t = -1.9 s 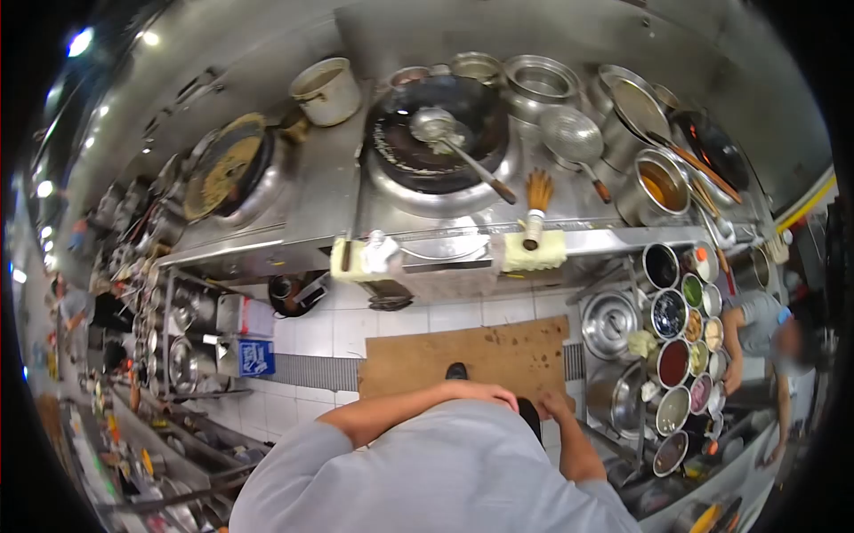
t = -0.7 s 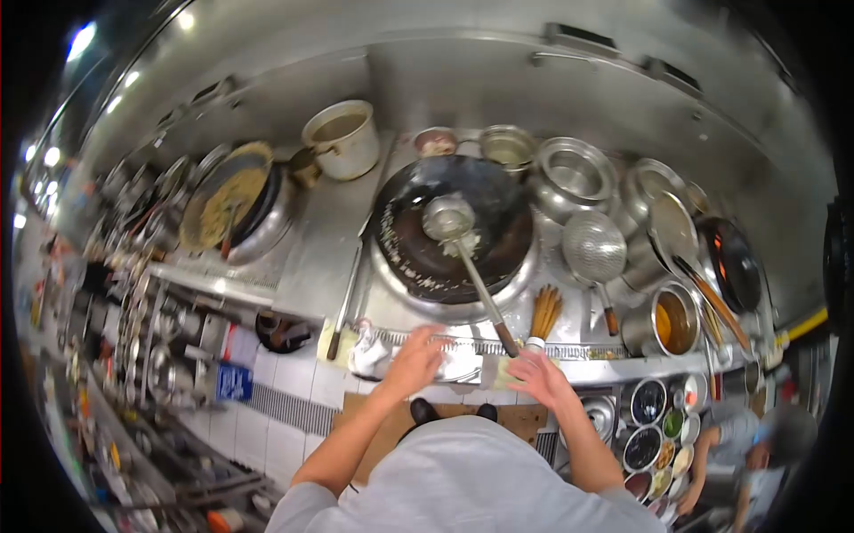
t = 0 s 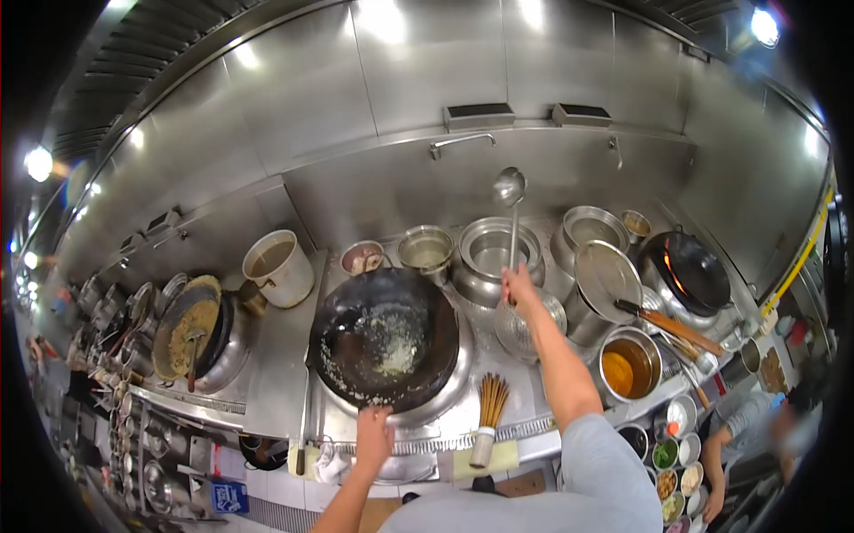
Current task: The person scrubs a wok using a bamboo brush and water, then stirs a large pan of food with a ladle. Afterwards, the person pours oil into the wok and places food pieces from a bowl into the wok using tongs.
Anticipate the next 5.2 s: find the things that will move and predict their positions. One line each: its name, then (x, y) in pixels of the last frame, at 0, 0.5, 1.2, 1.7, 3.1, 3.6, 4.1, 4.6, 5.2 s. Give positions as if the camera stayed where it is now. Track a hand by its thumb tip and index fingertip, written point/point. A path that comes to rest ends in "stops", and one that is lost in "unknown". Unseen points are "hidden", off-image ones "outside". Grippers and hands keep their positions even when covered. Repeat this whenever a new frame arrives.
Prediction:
long steel ladle: (514, 220) (501, 212) (493, 280) (409, 366) hidden (514, 375) stops
bamboo wok brush: (488, 417) (488, 417) (488, 417) (488, 417) (443, 350) (412, 336) (351, 390) (427, 388) (372, 406)
left hand: (393, 425)/(391, 412) (415, 472)/(414, 470) (406, 453)/(408, 443) (372, 420)/(372, 418) (391, 499)/(401, 498) (310, 500)/(312, 491) (336, 493)/(341, 482) (354, 424)/(355, 415) (376, 436)/(372, 438)
right hand: (503, 265)/(508, 269) (513, 267)/(513, 261) (511, 307)/(498, 309) (429, 422)/(414, 417) (455, 398)/(448, 366) (412, 356)/(414, 328) (354, 401)/(353, 381) (440, 402)/(429, 375) (398, 430)/(395, 399)

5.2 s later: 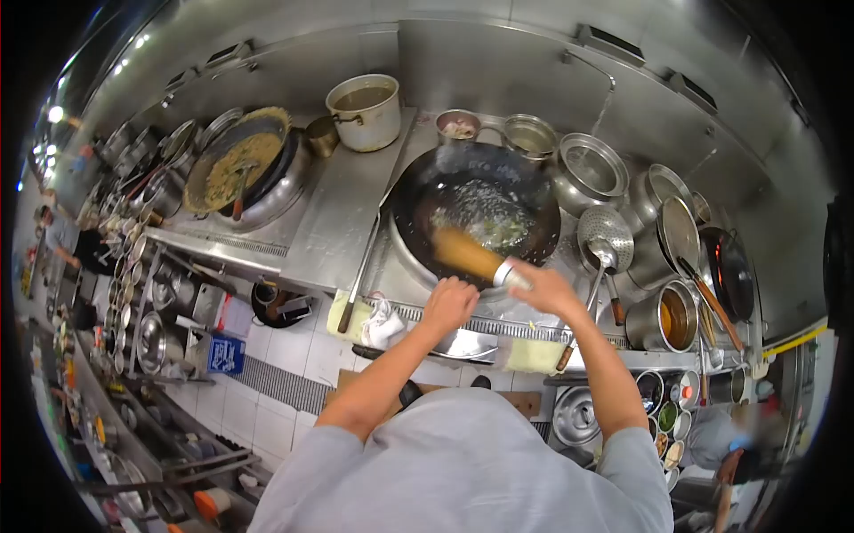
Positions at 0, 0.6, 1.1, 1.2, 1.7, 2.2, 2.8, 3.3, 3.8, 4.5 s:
black wok: (474, 213) (491, 198) (465, 257) (466, 254) (482, 206) stops
long steel ladle: (596, 277) (596, 277) (596, 277) (605, 273) (630, 216) (607, 183) (548, 208) (483, 238) (465, 223) (453, 219)
bamboo wok brush: (480, 261) (529, 306) (561, 281) (547, 303) (547, 303) (547, 303) (547, 303) (544, 300) (526, 218) (500, 215)
left hand: (476, 295)/(469, 297) (518, 247)/(510, 248) (457, 299)/(447, 310) (466, 304)/(455, 316) (500, 279)/(490, 278) (451, 321)/(451, 297) (482, 280)/(479, 279) (464, 298)/(471, 308) (440, 257)/(444, 256) (424, 280)/(425, 263)
right hand: (517, 289)/(519, 256) (553, 316)/(543, 291) (562, 300)/(576, 285) (561, 327)/(576, 310) (614, 260)/(611, 262) (616, 197)/(612, 199) (594, 254)/(569, 251) (516, 326)/(540, 310) (538, 252)/(548, 230) (516, 230)/(518, 213)

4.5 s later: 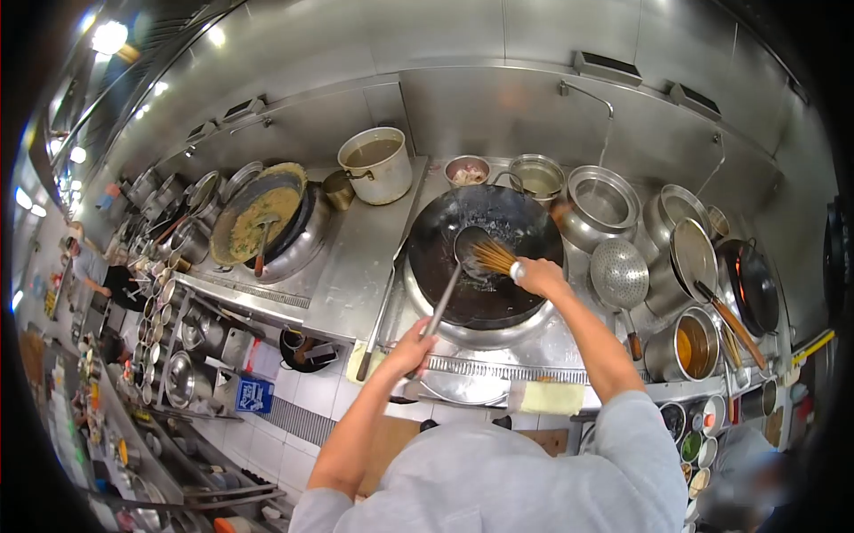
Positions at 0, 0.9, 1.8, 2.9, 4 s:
long steel ladle: (458, 273) (462, 293) (435, 259) (621, 296) (597, 313)
bamboo wok brush: (506, 264) (523, 222) (539, 264) (608, 296) (507, 312)
left hand: (428, 335)/(430, 318) (356, 320)/(366, 305) (385, 339)/(378, 320) (570, 355)/(576, 332) (404, 366)/(410, 356)
right hand: (517, 280)/(521, 262) (561, 249)/(553, 220) (551, 291)/(554, 270) (598, 335)/(619, 312) (531, 324)/(520, 294)

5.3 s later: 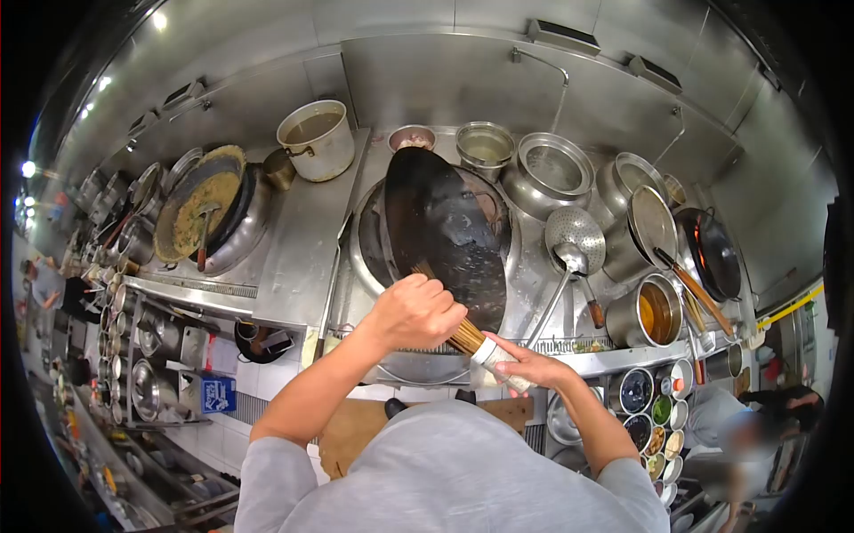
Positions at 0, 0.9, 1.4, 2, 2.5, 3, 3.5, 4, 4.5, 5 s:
long steel ladle: (563, 281) (573, 281) (576, 275) (573, 180) (554, 191) (487, 260) (570, 277) (589, 222) (572, 167) (595, 150)
bamboo wok brush: (480, 348) (515, 312) stops
left hand: (452, 308)/(439, 315) (453, 319)/(444, 321) (468, 338)/(473, 322) (451, 389)/(450, 383) (456, 386)/(459, 376) (455, 404)/(464, 396) (445, 404)/(451, 398) (452, 392)/(456, 386) (359, 405)/(356, 397) (364, 412)/(361, 406)
right hand: (495, 365)/(489, 332) (526, 350)/(540, 332) (536, 326)/(548, 320) (563, 194)/(564, 200) (587, 223)/(568, 219) (531, 332)/(523, 320) (544, 337)/(564, 321) (561, 275)/(564, 274) (571, 174)/(573, 176) (584, 181)/(585, 181)

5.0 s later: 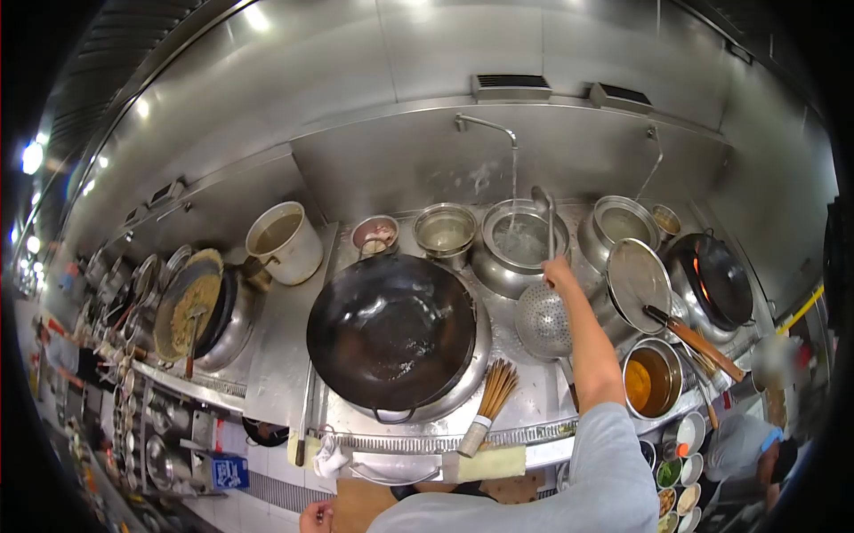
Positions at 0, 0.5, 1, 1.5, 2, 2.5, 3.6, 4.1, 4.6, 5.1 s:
long steel ladle: (550, 223) (542, 230) (582, 221) (525, 245) (520, 211) (520, 262) (376, 505) (391, 508) (540, 385) (555, 271)
left hand: (328, 511)/(328, 505) (338, 500)/(338, 491) (353, 492)/(352, 484) (320, 508)/(319, 502) (321, 514)/(324, 502) outside/(361, 520) outside outside outside (408, 512)/(413, 502)
right hand: (547, 256)/(550, 256) (558, 249)/(551, 251) (579, 271)/(582, 270) (528, 245)/(532, 248) (517, 243)/(521, 251) (537, 282)/(535, 286) outside outside (521, 457)/(532, 449) (546, 329)/(551, 323)

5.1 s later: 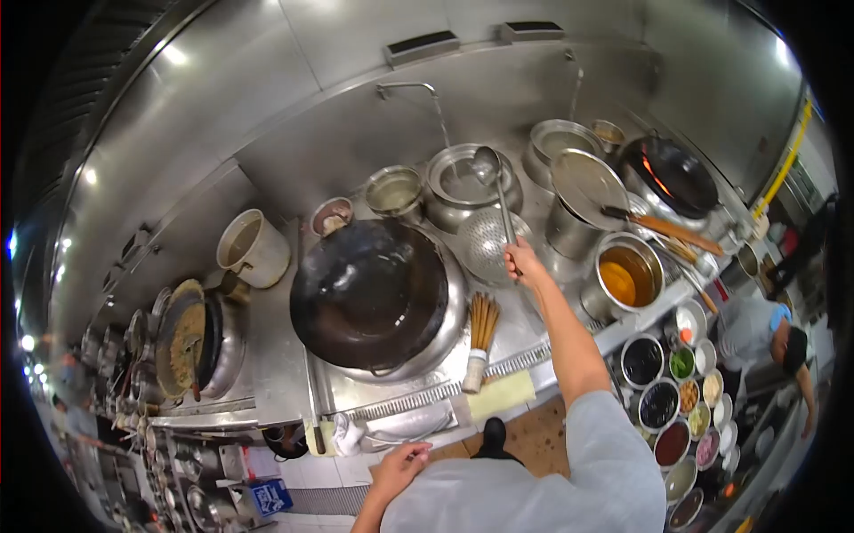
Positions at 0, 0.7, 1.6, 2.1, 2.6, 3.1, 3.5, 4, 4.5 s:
long steel ladle: (499, 192) (479, 207) (561, 261) (534, 245) (527, 257) (522, 285) (528, 294) stops
perforated steel skimmer: (496, 248) (496, 248) (501, 248) (491, 243) (519, 254) stops
left hand: (425, 454)/(427, 444) (445, 433)/(449, 430) (532, 296)/(540, 300) (494, 322)/(482, 316) (543, 317)/(541, 320) (505, 426)/(503, 413) (438, 461)/(436, 445) (344, 522)/(339, 510) outside
right hand: (504, 244)/(508, 239) (513, 230)/(500, 231) (608, 341)/(593, 329) (584, 344)/(582, 319) (567, 348)/(571, 320) (536, 376)/(541, 347) (540, 367)/(545, 347) (394, 388)/(381, 365) (262, 464)/(252, 459)

